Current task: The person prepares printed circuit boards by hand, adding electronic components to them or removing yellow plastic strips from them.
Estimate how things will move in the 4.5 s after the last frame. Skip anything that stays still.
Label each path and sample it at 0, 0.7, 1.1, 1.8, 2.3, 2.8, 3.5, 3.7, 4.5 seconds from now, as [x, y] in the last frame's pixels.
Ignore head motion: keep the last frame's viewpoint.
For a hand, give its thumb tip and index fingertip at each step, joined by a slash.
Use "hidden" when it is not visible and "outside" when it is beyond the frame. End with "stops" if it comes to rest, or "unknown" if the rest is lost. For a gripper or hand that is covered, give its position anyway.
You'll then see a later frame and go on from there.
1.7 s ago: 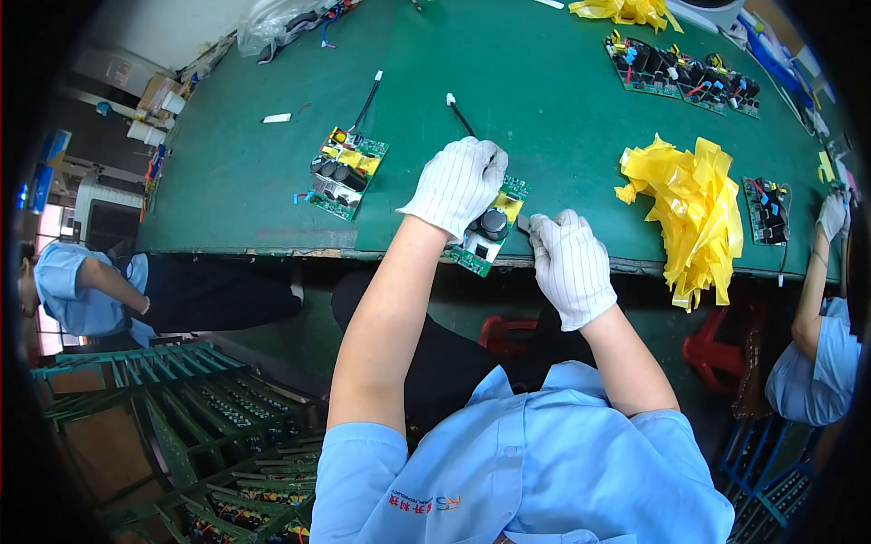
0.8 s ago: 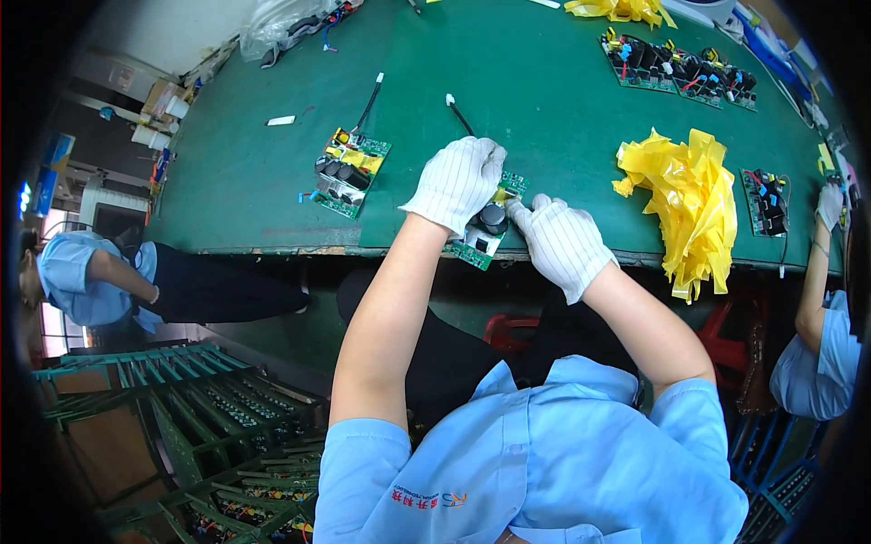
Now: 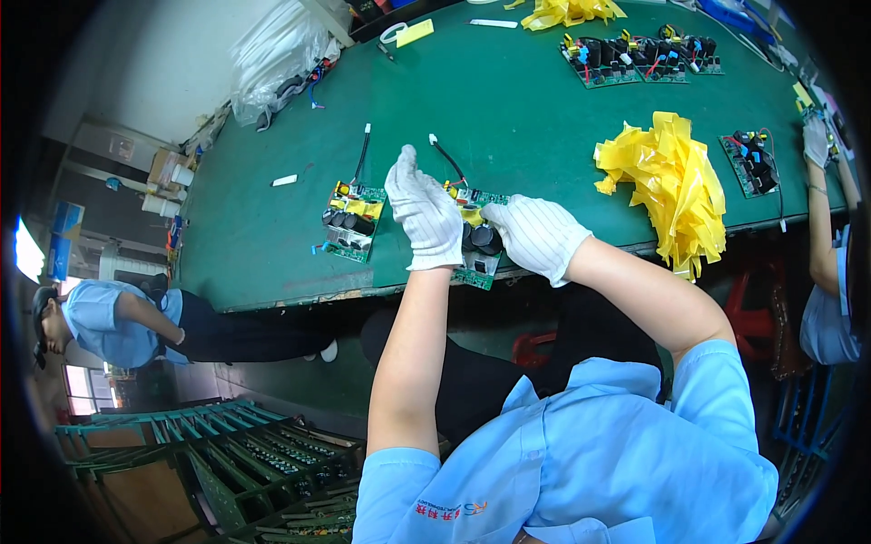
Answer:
green circuit board with black cable: [474, 237] [477, 239] [488, 233] [476, 235] [471, 235] [425, 252] [429, 251] stops
yellow plastic strip: [471, 214] [474, 217] [549, 178] [678, 118] hidden hidden hidden hidden hidden
left hand: [427, 179]/[410, 148] [425, 183]/[402, 154] [431, 177]/[409, 151] [489, 235]/[481, 222] [491, 244]/[477, 229] [382, 237]/[420, 202] [379, 240]/[422, 207] [384, 242]/[426, 208] [383, 241]/[429, 209]
right hand: [504, 224]/[493, 214] [500, 223]/[488, 224] [532, 198]/[517, 193] [705, 181]/[691, 150] [721, 194]/[715, 150] [510, 257]/[502, 236] [459, 248]/[451, 238] [458, 250]/[454, 242] [463, 243]/[444, 222]

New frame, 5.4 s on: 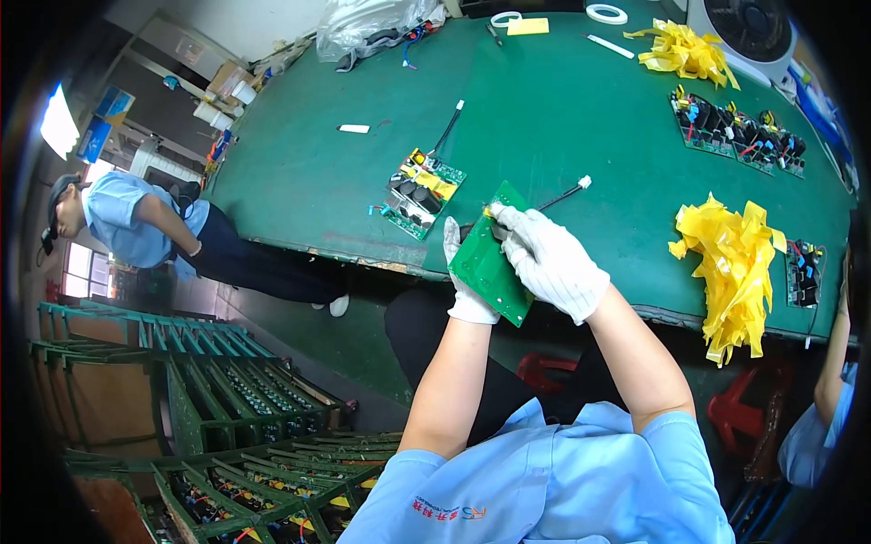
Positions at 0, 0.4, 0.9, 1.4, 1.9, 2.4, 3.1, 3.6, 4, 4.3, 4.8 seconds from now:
green circuit board with black cable: [494, 256] [495, 260] [497, 261] [506, 258] [532, 267] [547, 243] [499, 260] [510, 256] [504, 246] [524, 252] [526, 237]
left hand: [444, 224]/[492, 204] [449, 229]/[498, 209] [450, 228]/[497, 210] [455, 227]/[504, 209] [483, 221]/[513, 217] [492, 204]/[516, 192] [449, 220]/[480, 210] [447, 232]/[493, 211] [440, 221]/[493, 193] [464, 224]/[505, 202] [461, 214]/[510, 197]
right hand: [512, 241]/[498, 215] [514, 244]/[509, 215] [512, 246]/[504, 215] [516, 235]/[503, 210] [541, 226]/[526, 211] [554, 200]/[546, 180] [541, 263]/[530, 235] [688, 282]/[693, 258] [619, 297]/[624, 259] [606, 270]/[616, 230] [597, 251]/[609, 218]

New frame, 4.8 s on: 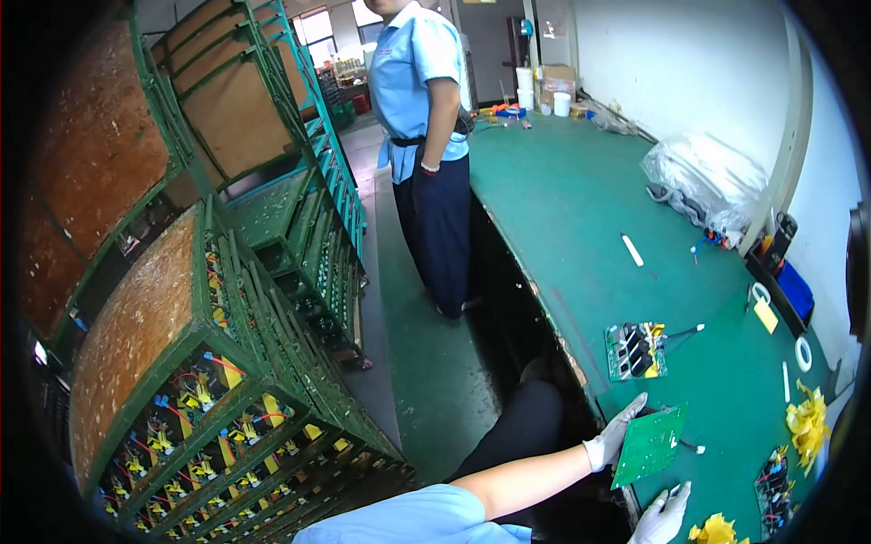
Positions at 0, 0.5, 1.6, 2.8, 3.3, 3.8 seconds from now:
green circuit board with black cable: [649, 446] [645, 447] [698, 424] [674, 479] [681, 478] hidden
left hand: [640, 394]/[667, 415] [642, 396]/[669, 416] [700, 418]/[701, 411] [680, 425]/[686, 422] [651, 389]/[659, 400] [651, 391]/[657, 406]
right hand: [664, 493]/[688, 483] [702, 463]/[727, 447] [677, 494]/[697, 480] [668, 495]/[693, 481] [671, 497]/[688, 490] unknown

